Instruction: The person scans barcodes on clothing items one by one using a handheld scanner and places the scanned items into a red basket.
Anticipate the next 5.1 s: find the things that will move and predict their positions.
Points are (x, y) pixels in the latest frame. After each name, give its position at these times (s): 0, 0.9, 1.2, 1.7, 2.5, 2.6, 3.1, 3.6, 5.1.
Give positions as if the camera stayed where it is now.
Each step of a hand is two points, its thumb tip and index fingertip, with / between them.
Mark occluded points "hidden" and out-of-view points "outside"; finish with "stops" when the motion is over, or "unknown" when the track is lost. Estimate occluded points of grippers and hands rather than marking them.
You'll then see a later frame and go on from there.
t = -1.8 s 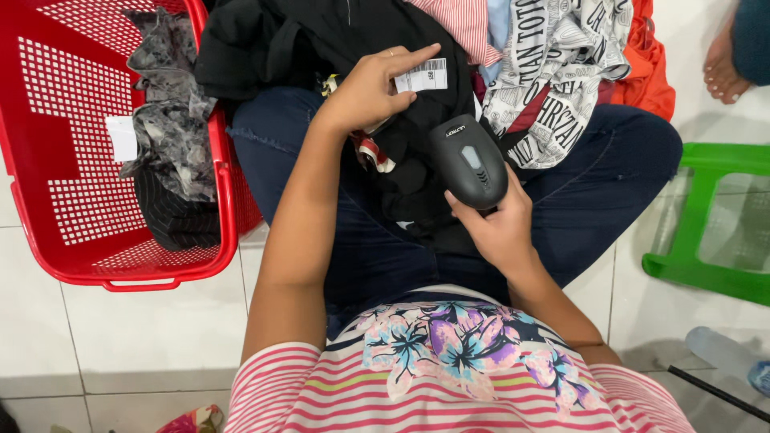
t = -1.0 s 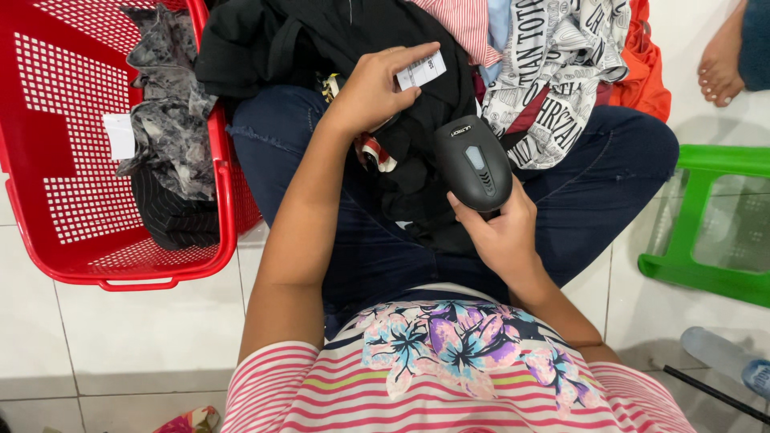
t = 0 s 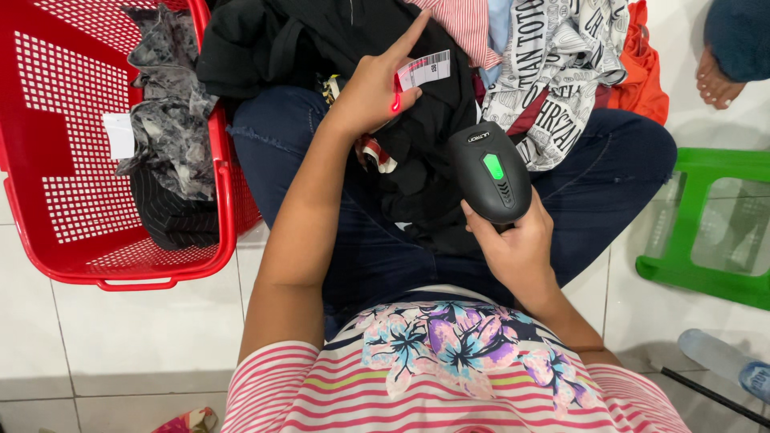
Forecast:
black handheld barcode scanner: (492, 173) (495, 174) (502, 168) (475, 152) (462, 150) stops
cream, orange and red patterned garment: (374, 153) (375, 153) (375, 153) (353, 127) (323, 130) (327, 130) (317, 155) (218, 174) (221, 158)
left hand: (414, 101)/(428, 16) (415, 101)/(427, 23) (415, 100)/(430, 24) (318, 128)/(318, 97) (342, 170)/(319, 120) (327, 155)/(314, 131) (280, 184)/(271, 193) (63, 232)/(78, 218) (160, 196)/(144, 194)
right hand: (469, 211)/(486, 202) (473, 211)/(492, 204) (475, 204)/(495, 188) (460, 180)/(481, 168) (447, 181)/(465, 166) stops

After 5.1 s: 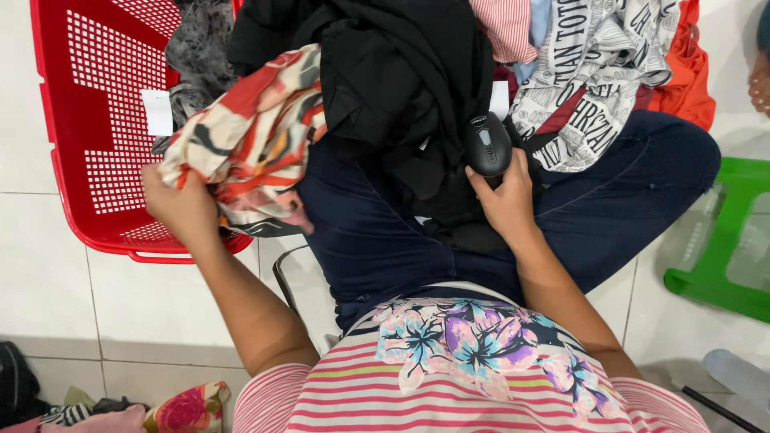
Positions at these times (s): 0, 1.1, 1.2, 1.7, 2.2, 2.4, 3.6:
cream, orange and red patterned garment: (250, 142) (206, 137) (174, 134) (172, 115) stops
black garment: (391, 60) (391, 60) (391, 60) (408, 24) (401, 73) (405, 78) (483, 52)
left hand: (192, 175)/(177, 172) (184, 127)/(182, 130) (135, 112)/(116, 117) (301, 22)/outside (459, 235)/(456, 213) (382, 167)/(408, 113) (391, 140)/(377, 37)

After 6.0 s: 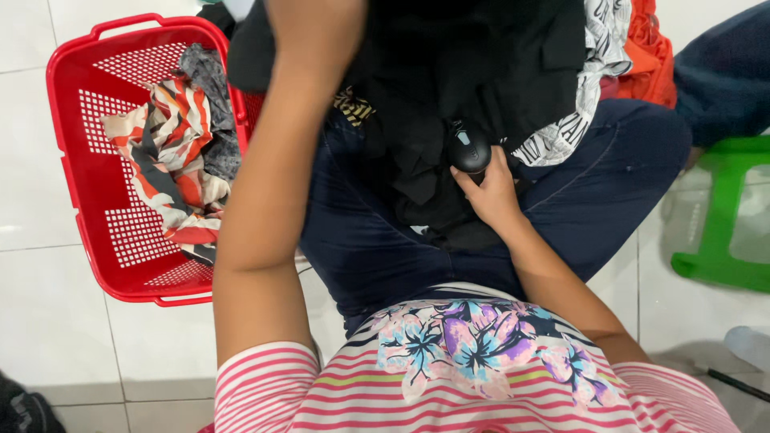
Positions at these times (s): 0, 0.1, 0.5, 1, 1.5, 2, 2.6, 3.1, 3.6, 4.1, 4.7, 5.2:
black handheld barcode scanner: (468, 146) (468, 147) (470, 150) (469, 151) (472, 151) (461, 185) (449, 195) (454, 199) (461, 195) (462, 200) (468, 204) (464, 197)
black garment: hidden (463, 64) (451, 67) (449, 78) (455, 83) (460, 88) (454, 93) (448, 96) (451, 93) (455, 89) stops
right hand: (458, 176)/(471, 163) (457, 176)/(472, 164) (458, 175)/(475, 165) (459, 176)/(475, 166) (458, 176)/(475, 166) (448, 226)/(458, 194) (445, 234)/(458, 207) (449, 240)/(460, 198) (455, 236)/(468, 193) (459, 241)/(470, 199) (463, 246)/(477, 201) (459, 237)/(471, 207)

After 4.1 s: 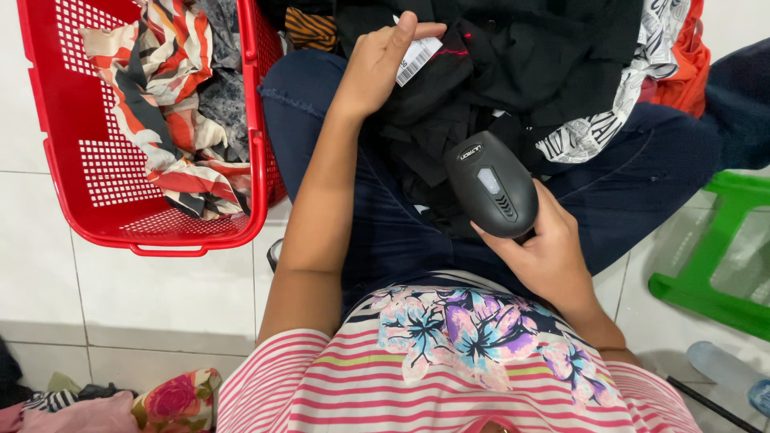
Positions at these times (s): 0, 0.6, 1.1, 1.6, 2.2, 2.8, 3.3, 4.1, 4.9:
black handheld barcode scanner: (491, 185) (498, 190) (493, 182) (462, 158) stops
black garment: (505, 60) (511, 58) (511, 58) (512, 54) (340, 85) (365, 62) (325, 47) (223, 81) (247, 49)
left hand: (411, 24)/(447, 42) (419, 46)/(448, 43) (433, 59)/(449, 44) (410, 49)/(404, 28) (64, 167)/(71, 130) (374, 103)/(309, 24) (211, 93)/(200, 61) (269, 98)/(238, 49) outside
right hand: (480, 229)/(501, 186) (485, 235)/(508, 189) (480, 224)/(499, 194) (452, 188)/(468, 169) stops

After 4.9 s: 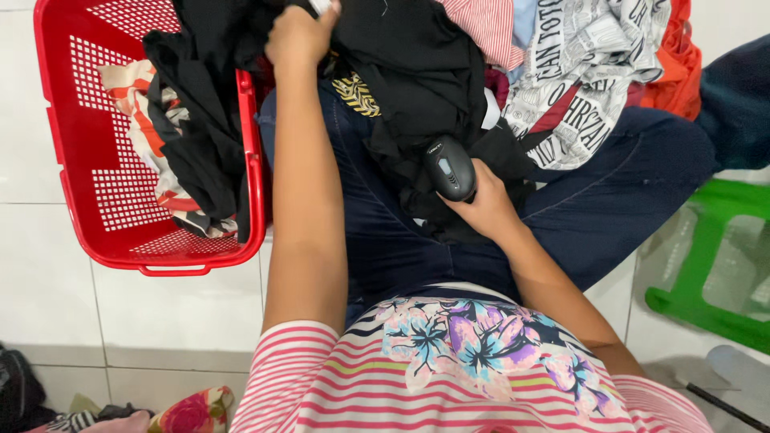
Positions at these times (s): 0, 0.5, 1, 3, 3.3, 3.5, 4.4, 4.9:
black handheld barcode scanner: (449, 168) (450, 172) (450, 178) (458, 180) (457, 186) (458, 188) stops
black garment: (403, 54) (400, 65) (398, 76) hidden (467, 86) (439, 54) (447, 57) (453, 64)

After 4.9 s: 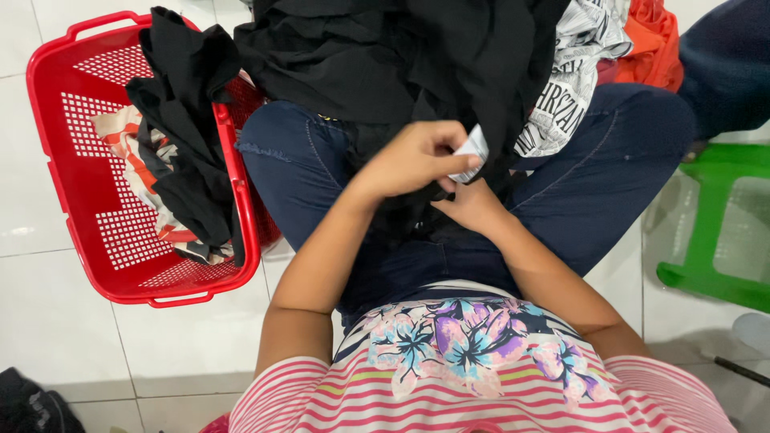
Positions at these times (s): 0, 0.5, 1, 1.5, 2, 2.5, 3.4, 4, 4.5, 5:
black handheld barcode scanner: (440, 193) (437, 193) (481, 193) (483, 196) (486, 196) (498, 183) (503, 153) (494, 160) (472, 176) (476, 170)
black garment: (415, 70) (416, 66) (411, 78) (412, 75) (412, 73) (417, 70) (407, 59) (344, 118) (290, 148) (312, 144)
left hand: (476, 167)/(465, 164) (453, 118)/(468, 102) (447, 118)/(469, 105) (450, 117)/(470, 102) (450, 111)/(467, 97) (457, 114)/(470, 96) (502, 121)/(499, 92) (122, 236)/(112, 218) (21, 305)/(39, 268) (317, 193)/(255, 111)
right hand: (431, 204)/(434, 186) (430, 220)/(443, 196) (468, 232)/(487, 217) (468, 235)/(484, 224) (471, 236)/(487, 223) (476, 221)/(495, 215) (479, 180)/(480, 180) (471, 186)/(479, 189) (458, 203)/(482, 172) (461, 198)/(482, 169)

